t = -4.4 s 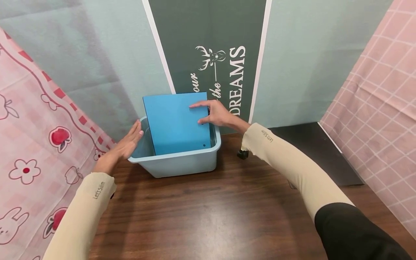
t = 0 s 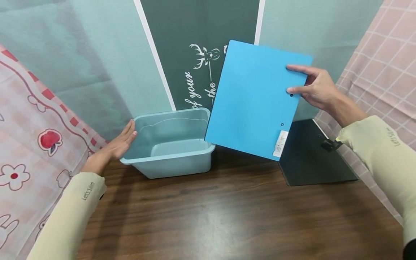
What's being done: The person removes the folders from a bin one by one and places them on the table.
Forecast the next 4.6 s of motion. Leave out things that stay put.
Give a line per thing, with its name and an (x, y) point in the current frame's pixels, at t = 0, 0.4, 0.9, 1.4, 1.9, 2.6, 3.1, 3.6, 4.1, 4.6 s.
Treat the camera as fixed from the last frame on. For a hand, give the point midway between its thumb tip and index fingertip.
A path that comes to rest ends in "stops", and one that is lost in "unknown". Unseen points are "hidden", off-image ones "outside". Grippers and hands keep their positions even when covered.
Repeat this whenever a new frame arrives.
blue folder: (257, 100) (265, 108) (265, 121) (258, 135) (254, 145) (250, 149) (249, 151) (248, 154) (249, 155) (248, 157)
right hand: (294, 77) (301, 83) (296, 94) (282, 107) (274, 116) (266, 122) (263, 126) (262, 129) (263, 131) (263, 133)

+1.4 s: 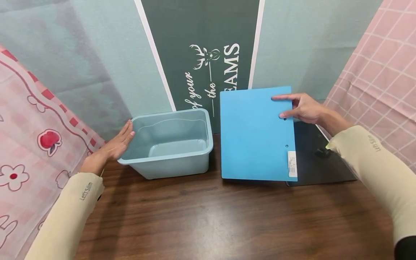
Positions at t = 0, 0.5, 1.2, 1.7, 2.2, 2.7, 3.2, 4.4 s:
blue folder: (257, 135) (253, 145) (249, 150) (248, 151) (247, 154) (248, 155) stops
right hand: (282, 107) (274, 116) (266, 123) (263, 126) (262, 129) stops

